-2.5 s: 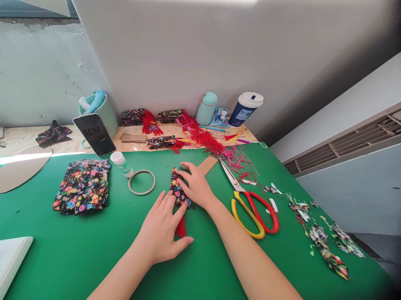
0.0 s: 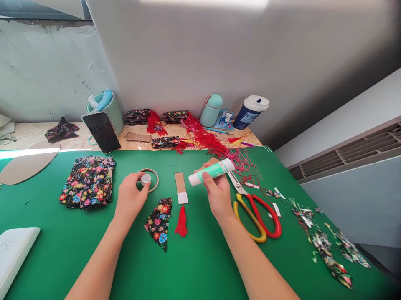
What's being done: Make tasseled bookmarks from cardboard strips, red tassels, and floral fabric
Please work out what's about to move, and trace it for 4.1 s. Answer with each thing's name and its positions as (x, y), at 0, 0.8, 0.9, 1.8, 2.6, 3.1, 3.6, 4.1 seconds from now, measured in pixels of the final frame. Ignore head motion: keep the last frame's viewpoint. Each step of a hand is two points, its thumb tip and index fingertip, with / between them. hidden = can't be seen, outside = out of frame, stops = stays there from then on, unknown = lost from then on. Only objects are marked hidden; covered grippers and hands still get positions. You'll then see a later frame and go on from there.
white and green glue stick: (211, 172) (197, 166) (197, 163) (193, 171) (183, 171) (183, 166) stops
left hand: (148, 181)/(147, 175) (198, 227)/(197, 203) (196, 225)/(192, 200) (189, 212)/(191, 203) (196, 224)/(190, 201) stops
right hand: (205, 171)/(206, 162) (192, 167)/(197, 158) (193, 163)/(197, 157) (190, 175)/(196, 157) (183, 179)/(179, 162) (182, 175)/(181, 161) stops

